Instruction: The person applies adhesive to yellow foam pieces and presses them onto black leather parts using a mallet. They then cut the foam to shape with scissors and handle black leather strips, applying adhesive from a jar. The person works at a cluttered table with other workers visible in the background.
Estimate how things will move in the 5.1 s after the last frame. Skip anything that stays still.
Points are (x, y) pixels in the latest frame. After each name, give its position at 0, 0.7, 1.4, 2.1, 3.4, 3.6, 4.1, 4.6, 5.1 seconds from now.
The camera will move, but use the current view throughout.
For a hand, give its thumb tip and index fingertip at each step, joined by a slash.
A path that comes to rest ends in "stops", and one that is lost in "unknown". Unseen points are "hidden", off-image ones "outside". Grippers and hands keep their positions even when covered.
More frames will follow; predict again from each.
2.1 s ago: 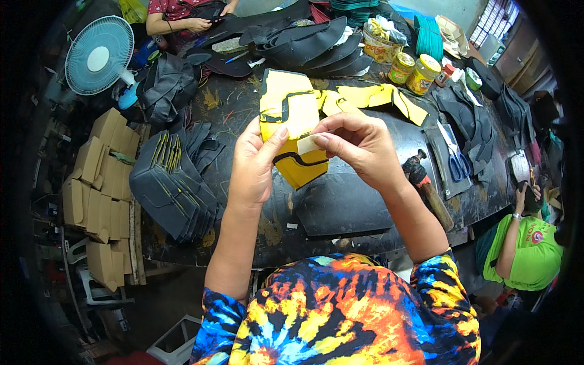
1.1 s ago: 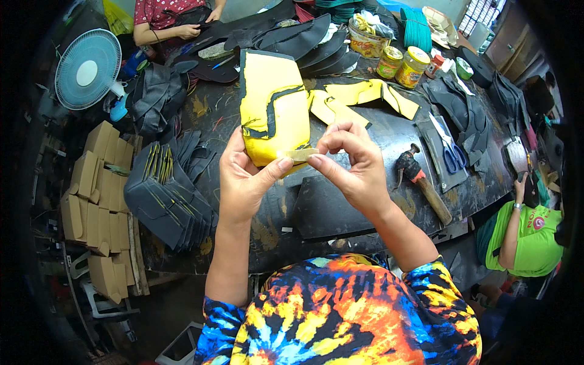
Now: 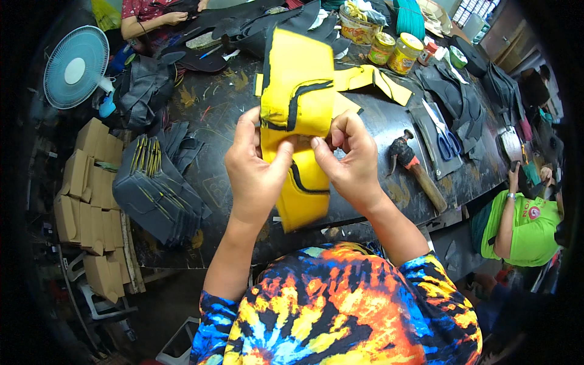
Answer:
yellow and black shoe upper: (297, 139) (323, 184) (321, 187) (322, 187) (91, 192) (132, 195) hidden hidden hidden
yellow and black shoe upper: (340, 103) (340, 103) (340, 103) (340, 103) (340, 103) (340, 103) (286, 81) (259, 135) (268, 138)
hammer with wrapped head: (414, 168) (417, 152) (354, 180) (355, 185) (396, 156) (410, 163) stops
small strip of tape: (302, 142) (326, 180) (323, 184) (324, 185) hidden hidden hidden hidden hidden
small strip of tape: hidden (338, 129) (338, 129) (338, 129) (338, 129) (338, 129) (338, 129) (339, 134) (340, 141)
left hand: (291, 140)/(276, 109) (307, 178)/(312, 150) (302, 177)/(309, 150) (301, 180)/(310, 151) (75, 202)/(78, 191) (105, 193)/(103, 189) (151, 147)/(136, 129) (233, 126)/(249, 117) (244, 140)/(254, 120)
right hand: (314, 145)/(333, 141) (412, 179)/(418, 163) (363, 206)/(366, 183) (367, 209)/(371, 186) (403, 155)/(412, 136) (359, 129)/(365, 104) (317, 86)/(299, 71) (345, 138)/(334, 122) (345, 144)/(345, 135)

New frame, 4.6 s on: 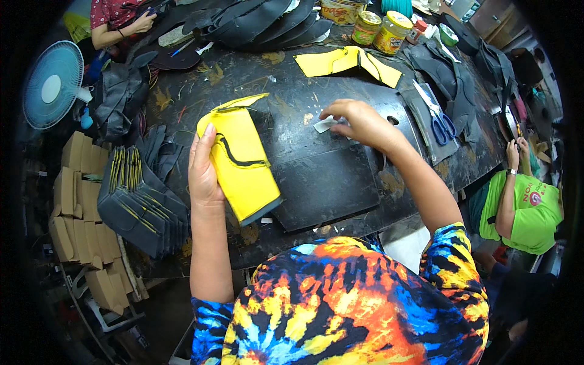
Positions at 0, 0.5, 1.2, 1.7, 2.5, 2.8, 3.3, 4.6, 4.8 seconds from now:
yellow and black shoe upper: (233, 141) (244, 140) (267, 149) (270, 148) (260, 142) (260, 141) (270, 145) (262, 159) (289, 164)
small strip of tape: (325, 124) (327, 130) (301, 128) (278, 152) (284, 148) (284, 158) (281, 155) (271, 155) (292, 163)
black work board: (327, 187) (327, 187) (327, 187) (327, 187) (327, 187) (327, 187) (327, 187) (320, 178) (313, 181)
left hand: (210, 128)/(225, 115) (221, 143)/(231, 119) (252, 140)/(252, 123) (258, 137)/(257, 121) (273, 151)/(253, 123) (271, 155)/(254, 126) (275, 159)/(259, 128) (245, 156)/(235, 128) (268, 164)/(257, 125)
right hand: (332, 126)/(319, 110) (333, 131)/(331, 122) (311, 140)/(328, 132) (288, 149)/(288, 144) (296, 151)/(296, 145) (302, 159)/(310, 152) (295, 147)/(303, 147) (335, 218)/(330, 185) (344, 207)/(343, 174)

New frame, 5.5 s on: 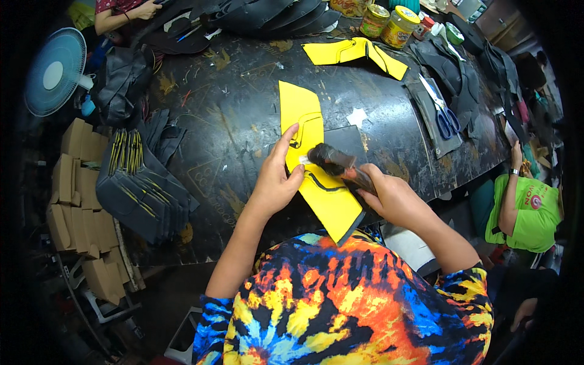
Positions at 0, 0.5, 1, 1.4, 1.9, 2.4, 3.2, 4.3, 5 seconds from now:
yellow and black shoe upper: (307, 157) (308, 164) (307, 169) (308, 168) (309, 167) (76, 183) (118, 194) hidden hidden
yellow and black shoe upper: (360, 48) (360, 48) (360, 48) (360, 48) (360, 48) (360, 48) (350, 29) (247, 142) (254, 138)
hammer with wrapped head: (346, 170) (345, 154) (337, 168) (344, 153) (354, 172) (419, 139) hidden (425, 138) (425, 138)
small strip of tape: (357, 117) (357, 117) (357, 117) (357, 117) (357, 117) (357, 117) (357, 117) (355, 120) (369, 113)
left hand: (300, 169)/(296, 129) (292, 166)/(292, 126) (289, 168)/(289, 126) (289, 169)/(289, 128) (282, 172)/(300, 154) (62, 202)/(63, 195) (80, 194)/(69, 194) (210, 127)/(231, 117) (218, 123)/(238, 110)
right hand: (365, 195)/(363, 170) (359, 188)/(359, 162) (359, 190)/(360, 166) (361, 186)/(365, 164) (370, 195)/(372, 172) (421, 154)/(433, 141) (372, 43)/(371, 28) (360, 124)/(356, 113) (369, 110)/(381, 107)

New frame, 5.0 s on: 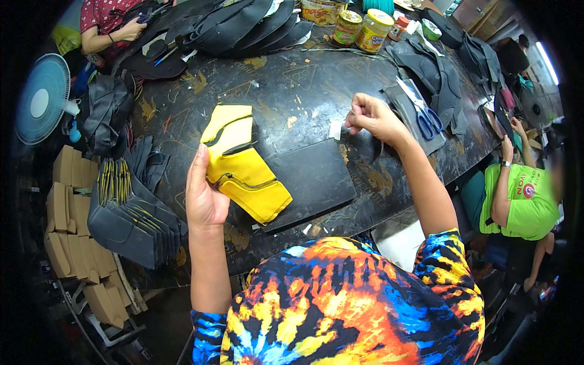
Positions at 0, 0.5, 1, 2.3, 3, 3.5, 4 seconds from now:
yellow and black shoe upper: (235, 160) (249, 128) (249, 132) (254, 129) (240, 126) (241, 125) (249, 128)
small strip of tape: (347, 123) (283, 139) (274, 118) (269, 142) (270, 148) (265, 140) (272, 143)
left hand: (198, 150)/(215, 135) (235, 123)/(235, 107) (236, 122)/(239, 109) (249, 125)/(250, 106) (255, 151)/(229, 113) (256, 152)/(229, 115) (261, 151)/(237, 112)
right hand: (347, 120)/(359, 115) (294, 141)/(291, 132) (286, 138)/(295, 125) (270, 134)/(272, 132) (285, 156)/(291, 143) (277, 134)/(283, 134) (274, 142)/(293, 118)

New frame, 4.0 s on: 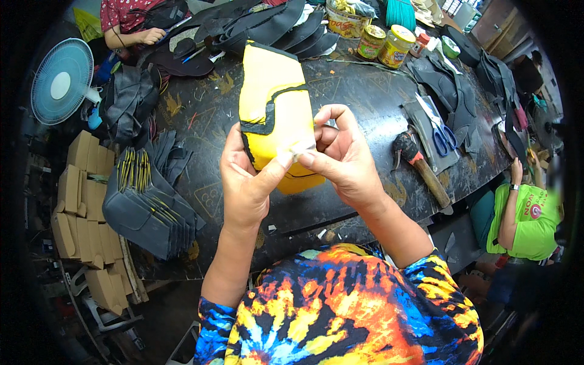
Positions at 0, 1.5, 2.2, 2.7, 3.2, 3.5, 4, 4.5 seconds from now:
yellow and black shoe upper: (279, 132) (319, 186) (317, 192) (315, 185) (315, 184) (313, 189) (307, 187) (258, 130)
hammer with wrapped head: (418, 162) (360, 180) (338, 190) (353, 179) (350, 177) (335, 179) (408, 180) (405, 187)
small strip of tape: (301, 148) (320, 181) (316, 182) (314, 182) (315, 181) (309, 182) (310, 186) hidden
left hand: (289, 155)/(268, 116) (305, 194)/(307, 156) (299, 190)/(307, 151) (301, 187)/(305, 146) (302, 186)/(302, 145) (299, 188)/(296, 147) (276, 193)/(296, 173) (245, 214)/(229, 203)
right hand: (302, 147)/(320, 126) (368, 205)/(374, 176) (362, 209)/(356, 182) (365, 205)/(367, 184) (364, 204)/(368, 181) (352, 207)/(353, 177) (415, 195)/(425, 185) (366, 144)/(361, 137)

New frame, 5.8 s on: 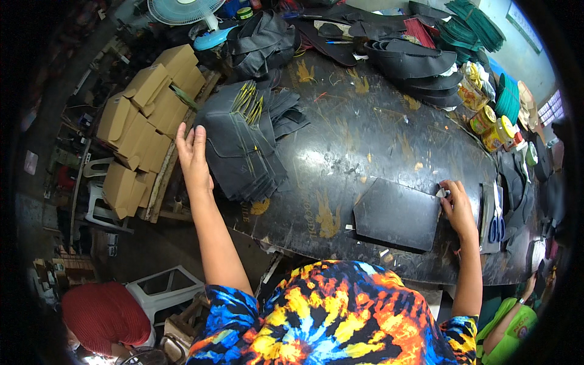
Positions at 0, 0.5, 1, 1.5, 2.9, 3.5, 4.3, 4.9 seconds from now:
stack of black shoe uppers: (239, 141) (238, 142) (238, 140) (242, 137) (273, 125) (394, 121) (387, 138) (392, 116)
left hand: (199, 127)/(186, 123) (209, 139)/(211, 137) (214, 141)/(216, 139) (231, 136)/(221, 128) (262, 143)/(239, 135) (383, 143)/(358, 101) (343, 131)/(360, 129) (366, 143)/(360, 126)
right hand: (445, 201)/(445, 191) (455, 198)/(458, 195) (397, 224)/(392, 202) (257, 133)/(267, 141) (302, 138)/(288, 129) (411, 160)/(396, 129) (388, 173)/(394, 109) (388, 167)/(417, 98)

